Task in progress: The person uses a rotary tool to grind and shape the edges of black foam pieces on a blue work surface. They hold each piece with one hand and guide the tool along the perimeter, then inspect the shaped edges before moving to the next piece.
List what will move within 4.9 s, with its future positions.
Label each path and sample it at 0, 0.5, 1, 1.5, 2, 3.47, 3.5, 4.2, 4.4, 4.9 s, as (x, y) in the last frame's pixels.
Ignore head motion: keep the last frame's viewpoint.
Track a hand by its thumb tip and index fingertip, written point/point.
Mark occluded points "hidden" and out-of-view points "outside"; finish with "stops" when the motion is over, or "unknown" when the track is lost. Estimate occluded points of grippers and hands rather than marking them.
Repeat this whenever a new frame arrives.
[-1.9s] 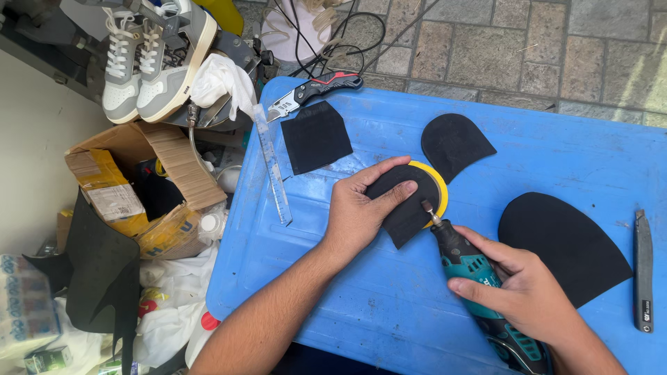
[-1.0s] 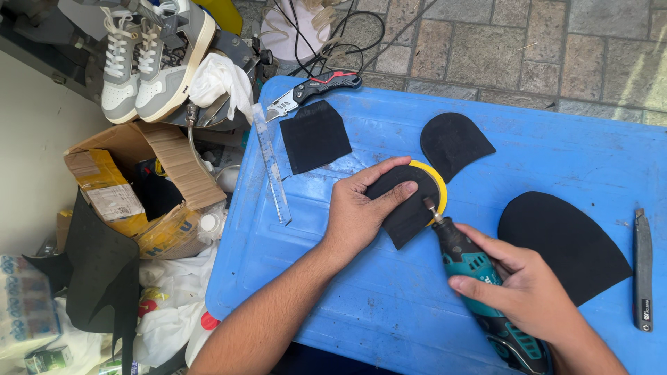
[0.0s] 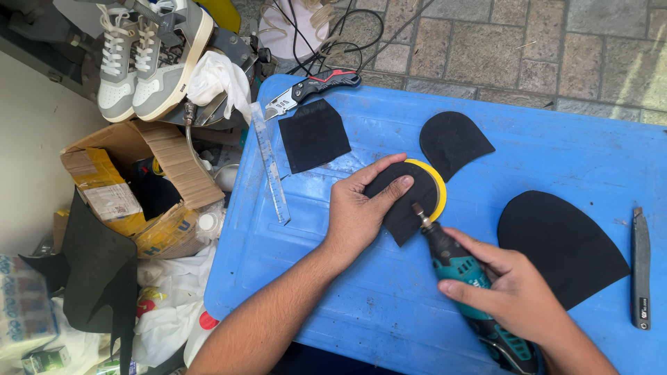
teal and black rotary tool: (469, 289) (461, 294) (458, 298) (455, 301) (497, 284) (485, 280) (485, 280) (473, 291) (463, 300) (490, 283)
black heel-shaped foam piece: (404, 200) (404, 199) (404, 199) (404, 198) (397, 201) (417, 195) (417, 195) (416, 192) (414, 189) (379, 192)
left hand: (409, 182)/(406, 156) (407, 181)/(404, 158) (408, 181)/(405, 157) (406, 181)/(404, 157) (402, 197)/(400, 160) (398, 181)/(404, 176) (398, 181)/(405, 175) (397, 179)/(410, 173) (397, 176)/(408, 171) (383, 189)/(366, 157)
right hand: (444, 289)/(439, 236) (439, 296)/(434, 241) (430, 302)/(424, 245) (427, 305)/(420, 247) (476, 283)/(470, 223) (462, 279)/(461, 225) (462, 279)/(461, 225) (449, 295)/(444, 239) (441, 304)/(435, 246) (468, 283)/(465, 227)

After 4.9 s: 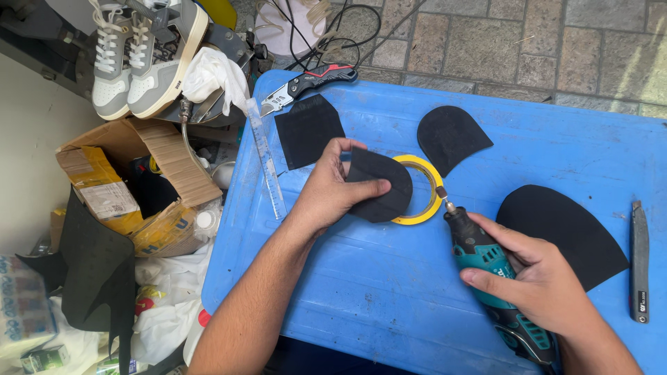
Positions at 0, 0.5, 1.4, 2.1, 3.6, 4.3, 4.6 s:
teal and black rotary tool: (491, 278) (477, 285) (466, 294) stops
black heel-shaped foam piece: (379, 186) (396, 189) (392, 185) (392, 186) (397, 189) stops
left hand: (383, 183)/(366, 151) (399, 173)/(402, 170) (394, 167)/(396, 163) (394, 167)/(395, 164) (400, 171)/(403, 166) stops
right hand: (469, 278)/(466, 222) (452, 290)/(445, 229) (443, 301)/(434, 243) (446, 299)/(436, 241) stops

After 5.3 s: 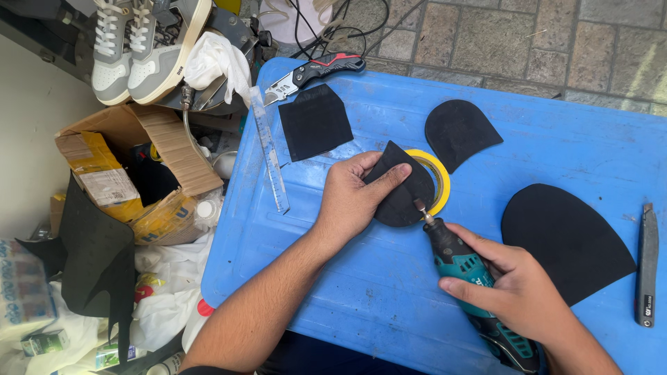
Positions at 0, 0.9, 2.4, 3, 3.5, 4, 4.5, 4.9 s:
teal and black rotary tool: (471, 285) (498, 277) (452, 285) (451, 285) (456, 275) (451, 275) stops
black heel-shaped foam piece: (400, 187) (391, 178) stops
left hand: (404, 170)/(407, 167) (389, 185)/(372, 146) (378, 157)/(389, 159) stops
right hand: (442, 288)/(439, 227) (496, 270)/(477, 213) (441, 282)/(436, 227) (438, 281)/(434, 227) (445, 274)/(442, 219) (441, 275)/(439, 221) (438, 283)/(433, 229) (435, 281)/(433, 227)

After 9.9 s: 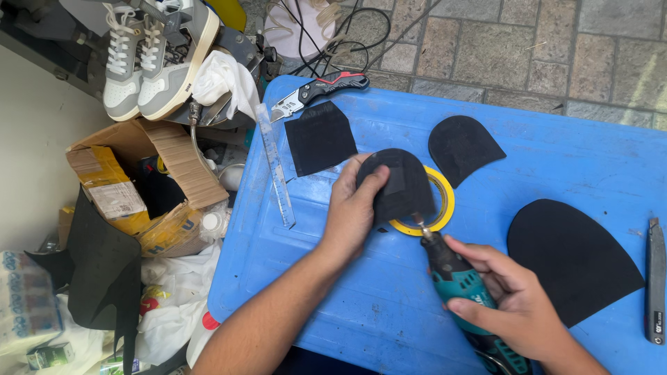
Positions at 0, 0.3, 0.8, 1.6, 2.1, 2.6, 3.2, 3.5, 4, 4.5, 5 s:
teal and black rotary tool: (467, 299) (483, 292) (479, 288) (475, 287) (477, 287) (474, 289) (466, 295) (466, 296) (474, 290) (471, 292) (467, 295)
black heel-shaped foam piece: (396, 187) (399, 195) (420, 209) stops
left hand: (384, 167)/(389, 161) (401, 188)/(402, 158) (405, 182)/(414, 180) stops
right hand: (454, 305)/(452, 245) (470, 293)/(468, 235) (462, 290)/(462, 230) (459, 290)/(460, 231) (459, 289)/(459, 230) (457, 292)/(455, 231) (449, 297)/(446, 238) (449, 299)/(445, 240) (456, 293)/(454, 234) (454, 296)/(452, 237) (450, 299)/(445, 239)

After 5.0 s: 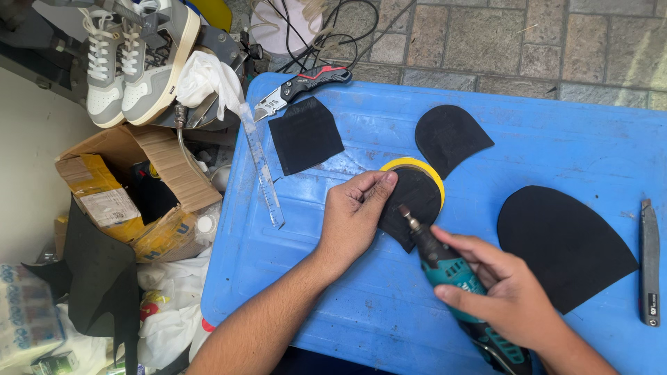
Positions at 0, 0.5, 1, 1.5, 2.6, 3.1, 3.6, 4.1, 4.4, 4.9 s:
teal and black rotary tool: (461, 290) (473, 280) (459, 292) (471, 282) (461, 290) (465, 286) (461, 295) (469, 284) (467, 286) (458, 295)
right hand: (443, 293)/(437, 234) (454, 283)/(453, 225) (442, 295)/(436, 236) (450, 287)/(446, 228) (443, 294)/(438, 236) (445, 293)/(442, 234) (444, 298)/(439, 241) (449, 288)/(447, 230) (447, 291)/(444, 233) (442, 298)/(436, 241)

